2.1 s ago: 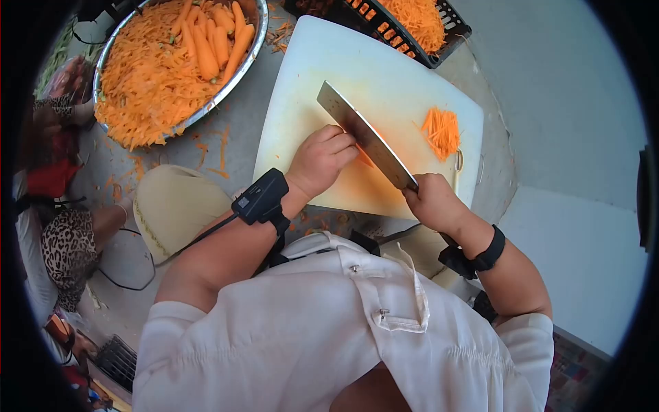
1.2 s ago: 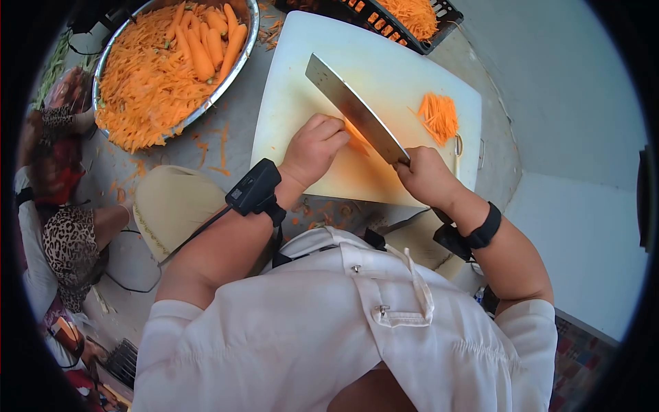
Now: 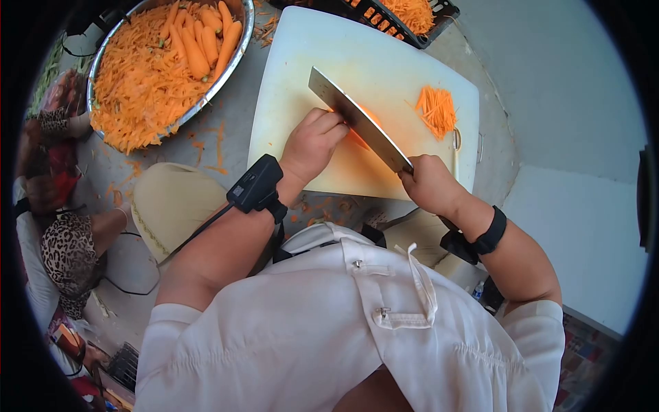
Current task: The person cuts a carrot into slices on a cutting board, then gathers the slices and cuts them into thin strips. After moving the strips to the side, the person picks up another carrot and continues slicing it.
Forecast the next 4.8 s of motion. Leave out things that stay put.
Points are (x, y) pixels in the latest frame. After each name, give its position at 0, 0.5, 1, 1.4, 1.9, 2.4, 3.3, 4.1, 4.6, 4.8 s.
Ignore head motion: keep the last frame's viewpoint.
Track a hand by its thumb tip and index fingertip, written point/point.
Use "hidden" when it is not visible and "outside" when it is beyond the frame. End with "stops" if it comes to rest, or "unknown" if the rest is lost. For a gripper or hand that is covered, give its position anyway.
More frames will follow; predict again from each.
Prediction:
steel cleaver: (359, 119) (338, 103) (355, 116) (334, 104) (345, 107) (345, 109) (348, 98) (337, 105) (332, 101) (340, 98)
right hand: (402, 174)/(408, 180) (377, 156)/(382, 163) (400, 172)/(406, 178) (376, 156)/(381, 161) (392, 161)/(397, 167) (392, 160)/(398, 168) (387, 154)/(391, 157) (381, 157)/(388, 163) (371, 155)/(377, 159) (383, 159)/(388, 164)

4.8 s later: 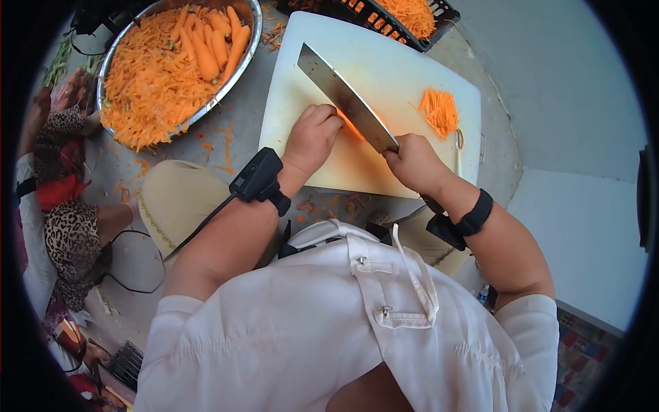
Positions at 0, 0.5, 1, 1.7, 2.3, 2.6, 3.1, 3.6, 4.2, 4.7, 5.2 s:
steel cleaver: (346, 97) (343, 102) (332, 103) (342, 96) (341, 100) (338, 99) (343, 96) (420, 107) (434, 124) (424, 125) (426, 124)
peeled carrot piece: (355, 124) (359, 121) (358, 114) (350, 123) (354, 120) (357, 119) (363, 117) (366, 119) (369, 118) (385, 121) (385, 121)
right hand: (388, 154)/(393, 160) (387, 155)/(393, 160) (375, 152)/(383, 157) (382, 152)/(388, 158) (383, 153)/(388, 160) (381, 152)/(387, 157) (377, 155)/(382, 160) (417, 170)/(416, 179) (420, 182)/(421, 193) (413, 185)/(412, 189) (414, 184)/(416, 191)

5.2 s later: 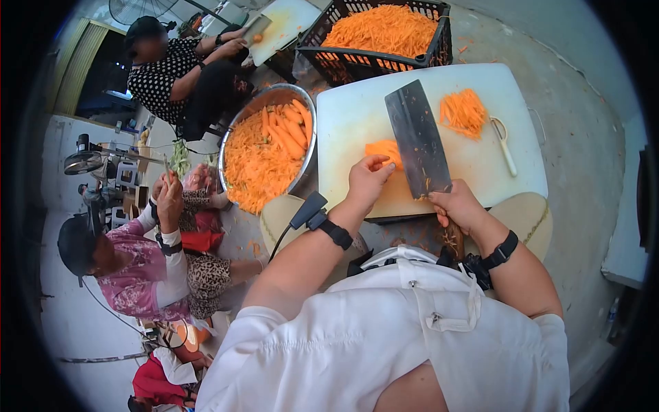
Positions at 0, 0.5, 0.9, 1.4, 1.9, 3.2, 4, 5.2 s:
steel cleaver: (418, 139) (428, 135) (429, 137) (427, 136) (428, 138) (420, 139) (397, 154) (398, 151)
peeled carrot piece: (382, 152) (382, 152) (391, 155) (392, 155) (393, 154) (389, 162) (377, 162) (365, 162)
left hand: (393, 164)/(387, 158) (357, 167)/(356, 157) (369, 159)/(371, 152) (370, 159)/(369, 152) (374, 170)/(375, 145) (398, 176)/(395, 146) (383, 178)/(381, 161) (360, 171)/(360, 161)
right hand: (431, 197)/(434, 203) (436, 190)/(440, 196) (436, 190)/(437, 195) (435, 190)/(437, 195) (435, 190)/(437, 196) (439, 193)/(441, 202) (437, 181)/(442, 183) (438, 179)/(444, 181)

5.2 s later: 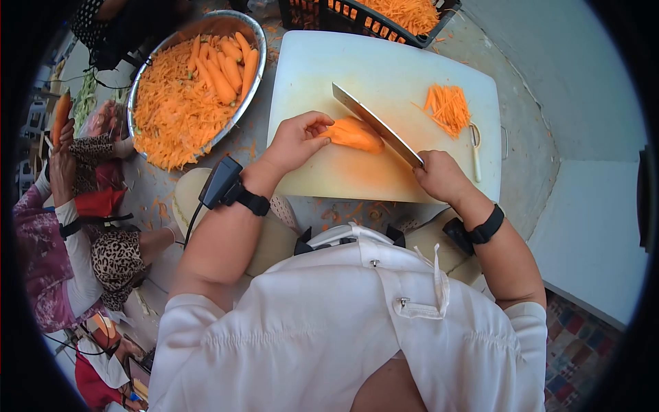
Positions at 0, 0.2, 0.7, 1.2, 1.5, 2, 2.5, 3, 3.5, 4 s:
peeled carrot piece: (353, 135) (354, 136) (355, 138) (367, 142) (369, 142) (368, 141) (359, 136) stops
left hand: (328, 139)/(330, 125) (331, 138)/(335, 128) (339, 140)/(341, 129) (356, 156)/(365, 143) (361, 151)/(368, 138) (359, 152)/(366, 134) (343, 153)/(346, 133) (335, 147)/(334, 138) (336, 138)/(336, 130) (340, 153)/(342, 137)

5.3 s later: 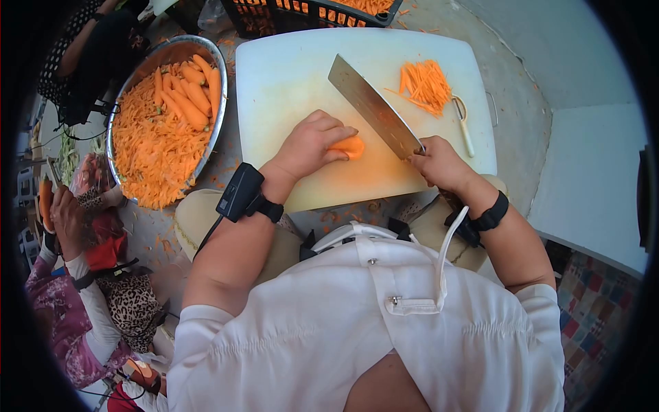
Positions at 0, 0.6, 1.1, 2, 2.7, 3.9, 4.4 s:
steel cleaver: (375, 107) (368, 125) (353, 136) (351, 139) (350, 141) (351, 130) (348, 138)
left hand: (342, 160)/(351, 136) (327, 160)/(329, 141) (325, 155)/(330, 146) (327, 158)/(330, 149) (327, 164)/(331, 153) (338, 165)/(339, 150) (339, 163)/(340, 145)
right hand: (410, 158)/(413, 166) (410, 171)/(416, 169) (404, 175)/(406, 176) (404, 177)/(406, 178) (401, 181)/(406, 182) (405, 170)/(407, 169) (407, 176)/(409, 177)

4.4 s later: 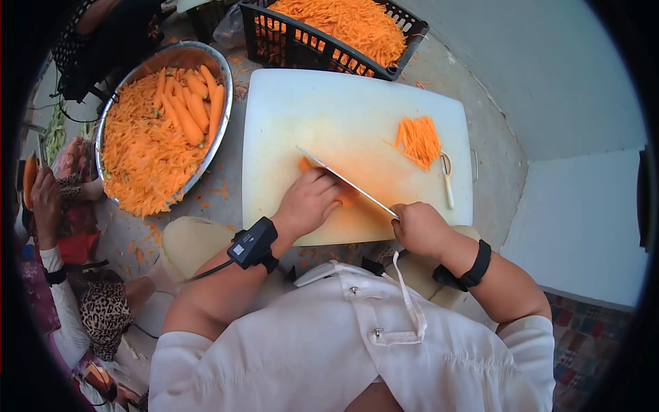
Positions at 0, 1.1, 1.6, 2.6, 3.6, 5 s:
steel cleaver: (348, 182) (329, 171) (347, 179) (332, 166) (341, 175) (340, 167)
right hand: (398, 222)/(399, 223) (384, 211)/(382, 210) (399, 218)/(399, 220) (381, 209)/(382, 210) (391, 216)/(395, 219) (380, 215)/(386, 218)

